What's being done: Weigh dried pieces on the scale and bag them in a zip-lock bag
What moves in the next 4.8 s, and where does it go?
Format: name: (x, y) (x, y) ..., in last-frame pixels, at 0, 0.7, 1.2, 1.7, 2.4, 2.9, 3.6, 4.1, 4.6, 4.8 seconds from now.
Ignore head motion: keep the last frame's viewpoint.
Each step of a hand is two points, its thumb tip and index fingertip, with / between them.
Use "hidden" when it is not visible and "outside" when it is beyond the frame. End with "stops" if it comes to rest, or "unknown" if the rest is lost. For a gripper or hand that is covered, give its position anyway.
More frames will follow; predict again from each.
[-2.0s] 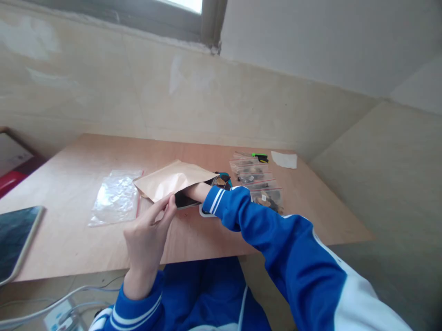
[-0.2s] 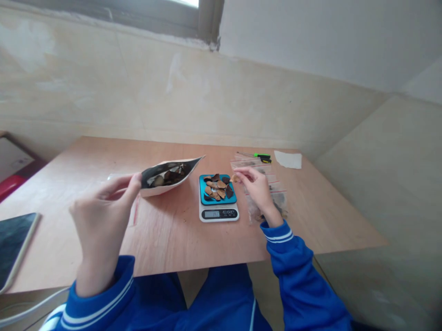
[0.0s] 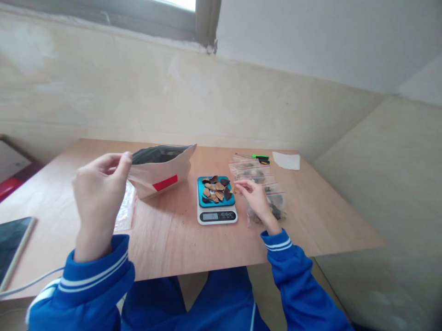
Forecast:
clear zip-lock bag: hidden hidden (109, 202) (107, 202) (186, 213) (191, 214) (187, 217) (183, 219) (194, 218) (193, 218)
small dark dried piece: (235, 189) (232, 200) (233, 201) (233, 201) (233, 201) (233, 201) (233, 201) (229, 194) (226, 189) (224, 181)
left hand: (129, 154)/(130, 160) (128, 177)/(109, 163) (134, 208)/(130, 206) (120, 210)/(120, 215) (185, 243)/(185, 238) (189, 244)/(185, 221) (164, 227)/(158, 229) (169, 211)/(165, 221) (178, 204)/(175, 217) (180, 202)/(176, 215)
right hand: (236, 185)/(233, 185) (238, 200)/(233, 198) (275, 226)/(268, 222) (265, 230)/(256, 225) (189, 228)/(192, 222) (193, 232)/(194, 232) (220, 211)/(217, 212) (218, 197)/(218, 187) (226, 192)/(221, 190) (228, 185)/(223, 183)

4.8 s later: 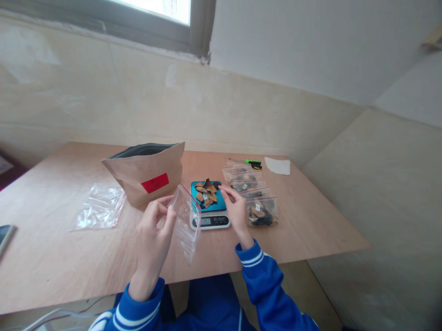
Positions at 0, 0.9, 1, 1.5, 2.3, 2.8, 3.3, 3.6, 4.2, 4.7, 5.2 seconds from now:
clear zip-lock bag: (186, 222) (185, 223) (185, 224) (183, 224) (180, 224) (181, 225) stops
small dark dried piece: (218, 186) (180, 218) (181, 218) (179, 220) hidden hidden hidden hidden hidden hidden hidden
pile of brown dried pieces: (206, 193) (206, 193) (206, 193) (207, 194) (205, 195) (206, 196) (188, 208) (176, 230) stops
left hand: (173, 207)/(168, 220) (170, 210)/(165, 223) (169, 210)/(165, 223) (167, 210)/(165, 222) (164, 209)/(161, 223) stops
right hand: (221, 190)/(217, 188) (208, 193)/(203, 183) (210, 191)/(204, 184) (217, 186)/(210, 183) (204, 196)/(201, 186) (208, 200)/(206, 196) (194, 199)/(189, 190) (197, 203)/(193, 196) (201, 202)/(198, 199) (199, 192)/(194, 183) (201, 189)/(195, 185)

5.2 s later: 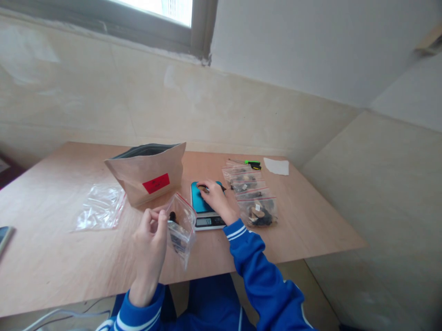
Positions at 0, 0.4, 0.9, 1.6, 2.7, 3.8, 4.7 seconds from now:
clear zip-lock bag: (180, 228) (180, 228) (180, 228) (177, 219) (196, 233) (200, 234) (178, 235)
pile of brown dried pieces: (178, 232) (178, 231) (178, 232) (178, 221) (189, 246) (201, 239) (179, 241)
left hand: (165, 210)/(162, 226) (164, 211)/(161, 225) (165, 211)/(161, 226) (157, 221)/(166, 219) (174, 216)/(173, 216) (194, 236)/(200, 230) (164, 231)/(163, 226)
right hand: (201, 189)/(195, 186) (207, 188)/(201, 181) (212, 188)/(210, 181) (170, 260)/(198, 200) (233, 214)/(229, 222) (209, 222)/(206, 233) (185, 222)/(181, 228)

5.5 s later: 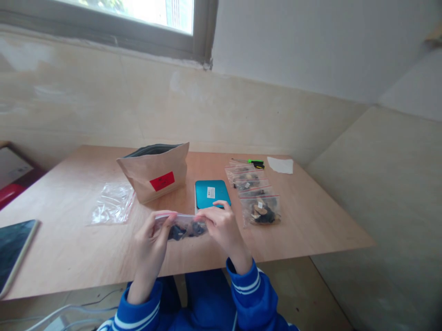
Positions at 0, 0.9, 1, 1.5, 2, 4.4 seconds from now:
brown paper pouch with red label: (157, 171) (157, 171) (157, 171) (157, 171) (157, 171) (174, 197)
clear zip-lock bag: (185, 228) (196, 231) (206, 233) (261, 222) (256, 212) (260, 214)
pile of brown dried pieces: (186, 231) (195, 241) (208, 243) (260, 229) (254, 218) (260, 220)
left hand: (173, 216)/(172, 216) (168, 210)/(175, 216) (181, 213)/(190, 217) (175, 210)/(184, 218) (130, 161)/(122, 153) (174, 204)/(176, 199)
right hand: (198, 212)/(194, 221) (217, 213)/(212, 216) (232, 208)/(225, 212) (286, 203)/(290, 200) (254, 211)/(266, 204) (182, 214)/(173, 220)

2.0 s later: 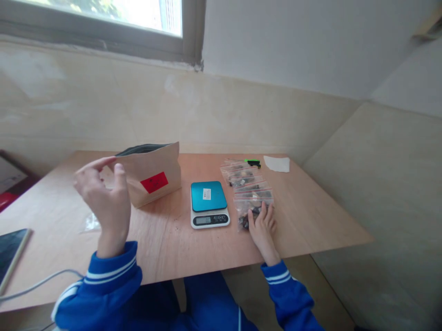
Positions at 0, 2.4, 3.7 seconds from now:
brown paper pouch with red label: (150, 172) (167, 201) (163, 201)
left hand: (120, 166)/(113, 159) (167, 208)/(170, 203) (158, 195)/(157, 192)
right hand: (251, 211)/(263, 204) (176, 218)/(167, 224) (208, 192)/(200, 182)

